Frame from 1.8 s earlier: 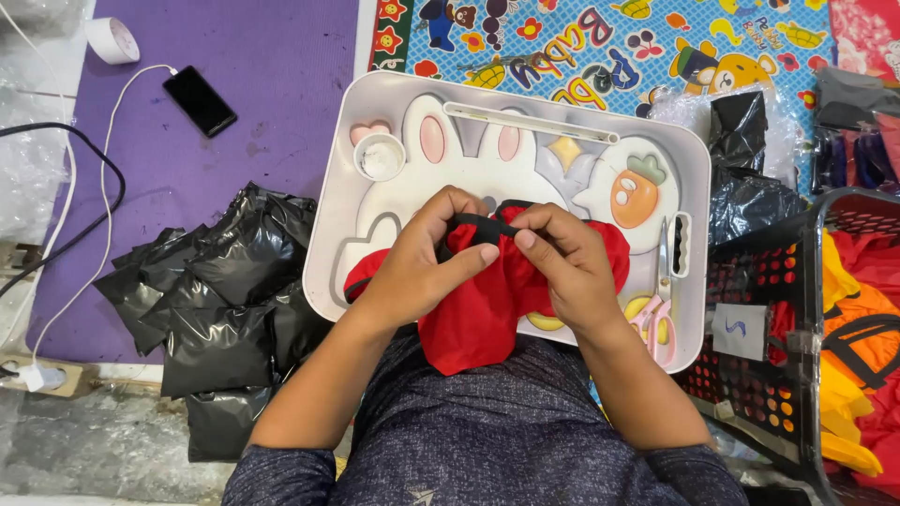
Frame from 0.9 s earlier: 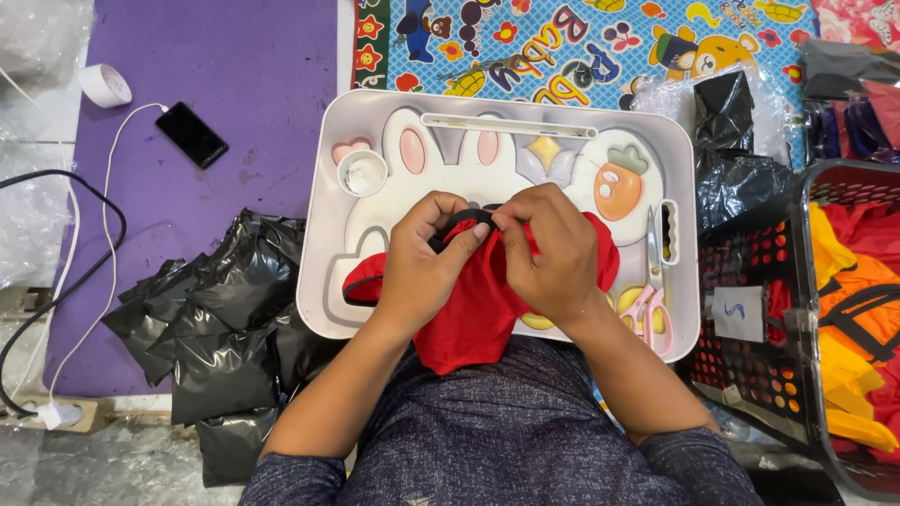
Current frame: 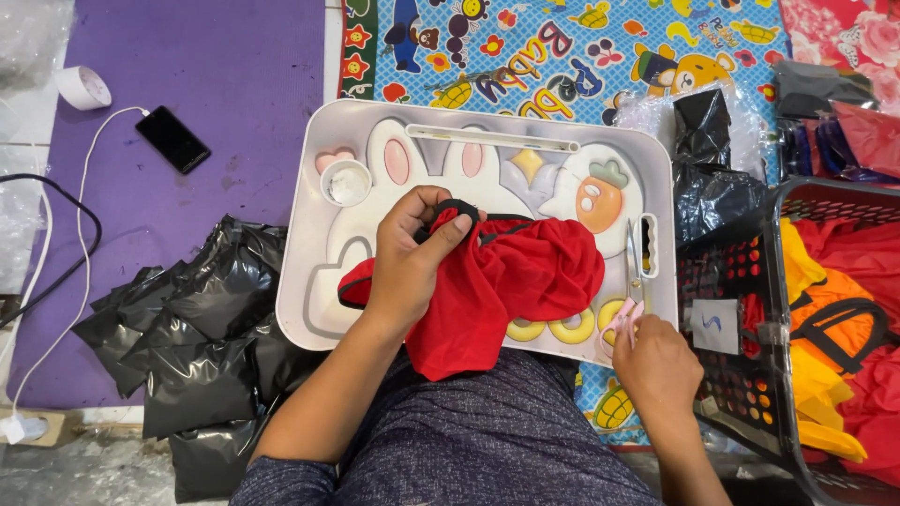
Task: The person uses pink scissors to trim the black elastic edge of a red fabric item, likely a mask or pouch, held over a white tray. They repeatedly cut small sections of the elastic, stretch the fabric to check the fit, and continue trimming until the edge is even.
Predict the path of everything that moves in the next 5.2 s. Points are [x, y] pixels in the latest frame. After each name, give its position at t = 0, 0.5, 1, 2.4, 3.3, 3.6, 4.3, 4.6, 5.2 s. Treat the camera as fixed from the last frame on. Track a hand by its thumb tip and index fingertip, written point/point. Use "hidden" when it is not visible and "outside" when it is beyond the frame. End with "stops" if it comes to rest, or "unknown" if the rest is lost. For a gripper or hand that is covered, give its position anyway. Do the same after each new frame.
red fabric item with black elastic trim: [482, 281] [484, 282] [474, 284] [475, 293] stops
pink-handled scissors: [637, 285] [634, 287] [668, 289] [523, 288] [522, 291] [540, 285] [517, 291] stops
left hand: [477, 216]/[466, 212] [473, 230]/[464, 214] [469, 234]/[461, 217] [480, 254]/[472, 234] stops
right hand: [625, 329]/[641, 333] [621, 336]/[645, 332] [677, 346]/[674, 332] [543, 348]/[557, 318] [543, 349]/[557, 318] [548, 352]/[558, 322] stops

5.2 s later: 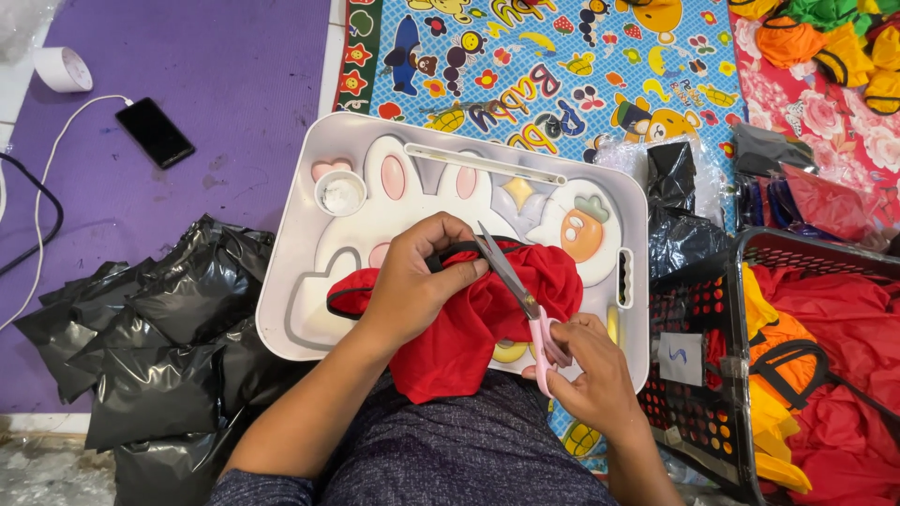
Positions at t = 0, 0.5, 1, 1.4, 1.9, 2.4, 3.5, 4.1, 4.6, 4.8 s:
pink-handled scissors: [530, 304] [535, 303] [529, 303] [545, 296] [533, 301] [541, 296] [536, 294] [553, 295] [532, 301] [534, 301]
right hand: [530, 369]/[546, 343] [527, 373]/[545, 340] [527, 366]/[544, 337] [537, 367]/[543, 337] [528, 366]/[547, 333] [559, 354]/[562, 315] [555, 349]/[557, 318] [537, 365]/[559, 327] [541, 359]/[550, 327] [541, 359]/[550, 328]

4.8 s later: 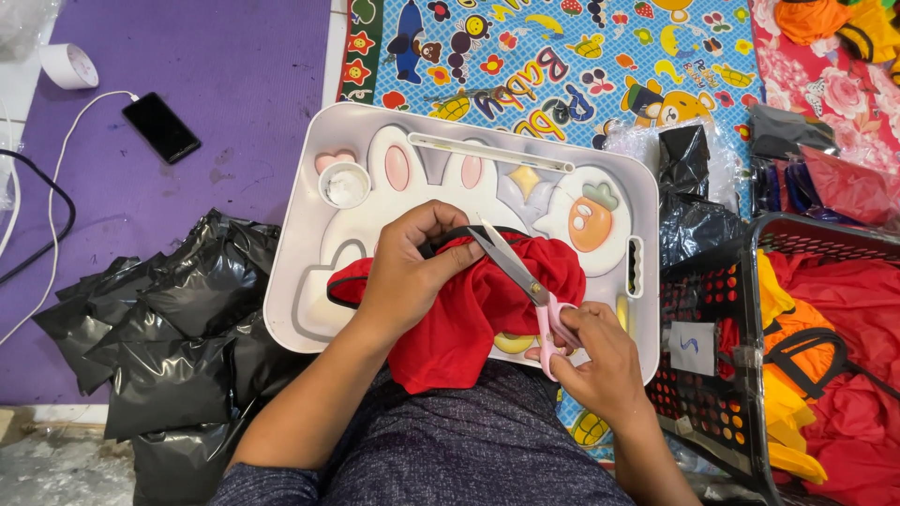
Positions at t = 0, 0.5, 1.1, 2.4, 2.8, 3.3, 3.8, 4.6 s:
red fabric item with black elastic trim: [470, 299] [469, 299] [468, 300] [466, 299] [473, 295] [496, 301] [508, 305] [511, 306]
pink-handled scissors: [539, 294] [538, 292] [536, 291] [540, 289] [563, 288] [626, 233] [594, 216] [635, 213]
left hand: [479, 252]/[473, 237] [477, 250]/[470, 237] [476, 252]/[472, 238] [475, 254]/[470, 237] [473, 242]/[465, 227] [509, 253]/[488, 243] [523, 256]/[521, 246] [520, 269]/[518, 241]
right hand: [546, 352]/[555, 321] [544, 351]/[554, 321] [540, 352]/[553, 319] [551, 348]/[554, 320] [539, 360]/[560, 329] [547, 281]/[579, 261] [532, 264]/[566, 248] [554, 259]/[585, 247]

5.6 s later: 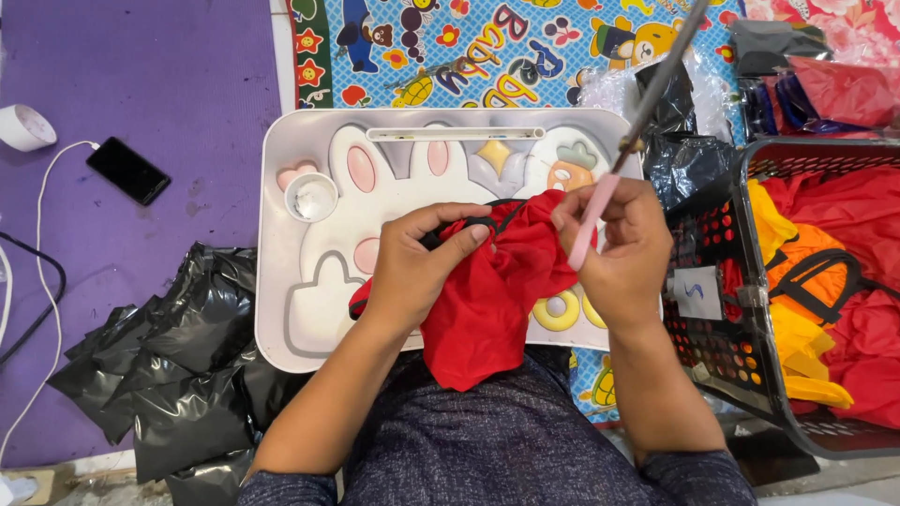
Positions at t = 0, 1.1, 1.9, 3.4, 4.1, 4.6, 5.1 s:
red fabric item with black elastic trim: [487, 282] [469, 286] [464, 288] [465, 292] [465, 291] [469, 289] [474, 278]
pink-handled scissors: [626, 152] [541, 269] [549, 280] [540, 279] [536, 272] stops
left hand: [491, 231]/[490, 212] [466, 211]/[460, 195] [468, 219]/[461, 197] [466, 229]/[459, 207] [466, 231]/[457, 209] [470, 239]/[456, 215] [465, 247]/[435, 214]
right hand: [554, 215]/[587, 193] [555, 329]/[559, 296] [549, 354]/[557, 316] [534, 347]/[553, 313] [535, 331]/[545, 308] [533, 344]/[554, 306] [550, 337]/[554, 301]

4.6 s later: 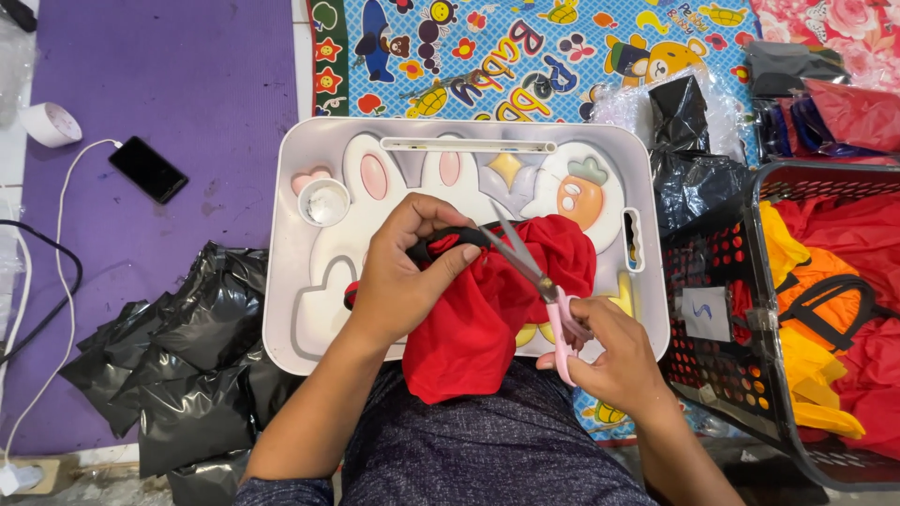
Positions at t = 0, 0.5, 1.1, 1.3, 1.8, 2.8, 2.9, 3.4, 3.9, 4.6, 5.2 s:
red fabric item with black elastic trim: [475, 299] [481, 289] [483, 287] [480, 287] [475, 284] [471, 286] [472, 288] [477, 293] [479, 297] [477, 276] [475, 266]
pink-handled scissors: [547, 288] [541, 287] [579, 266] [550, 282] [543, 283] [588, 259] [588, 243] [553, 179] [536, 170] [552, 254] [530, 277]
left hand: [478, 250]/[465, 226] [473, 259]/[444, 225] [474, 244]/[451, 219] [467, 251]/[440, 213] [460, 257]/[435, 210] [464, 261]/[438, 211] [478, 254]/[452, 210] [475, 257]/[482, 247] [475, 256]/[485, 254] [459, 230]/[464, 233] [459, 246]/[451, 240]
right hand: [538, 357]/[561, 320] [556, 351]/[561, 315] [544, 337]/[574, 298] [544, 348]/[568, 308] [546, 342]/[565, 310] [564, 331]/[579, 298] [550, 312]/[574, 282] [517, 256]/[542, 229] [504, 253]/[523, 224] [530, 313]/[566, 286] [537, 332]/[551, 310]

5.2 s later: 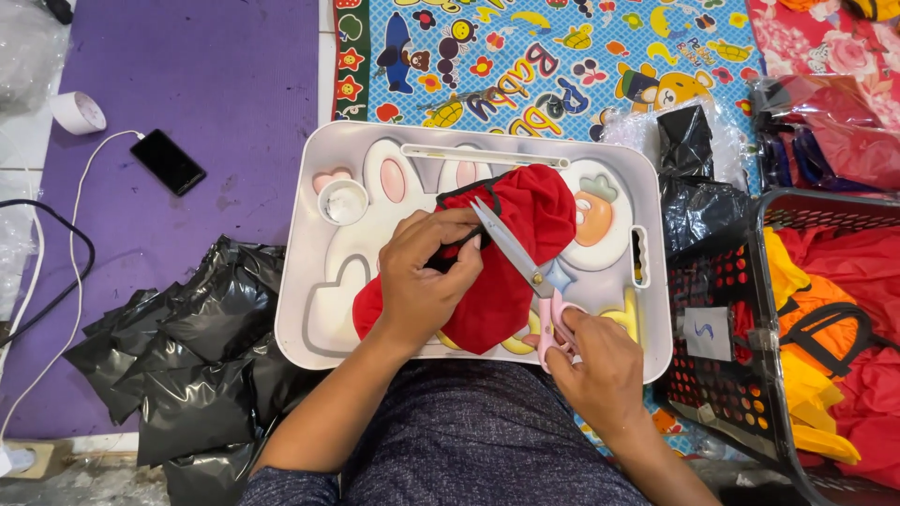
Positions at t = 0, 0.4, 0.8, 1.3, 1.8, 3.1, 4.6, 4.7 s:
red fabric item with black elastic trim: [492, 267] [493, 264] [478, 264] [480, 264] [496, 269] [494, 288] [496, 273] [493, 271]
pink-handled scissors: [541, 284] [550, 278] [635, 248] [620, 277] [613, 270] stops
left hand: [478, 247]/[470, 240] [477, 244]/[478, 230] [446, 217]/[467, 213] [455, 226]/[467, 206] [462, 268]/[493, 227] [459, 277]/[486, 263] [471, 269]/[474, 282] [470, 279]/[469, 292]
right hand: [546, 338]/[561, 317] [556, 334]/[571, 313] [632, 313]/[645, 297] [626, 330]/[632, 318] [571, 281]/[588, 252] [530, 262]/[521, 251] [523, 264]/[525, 279] [535, 269]/[539, 284]

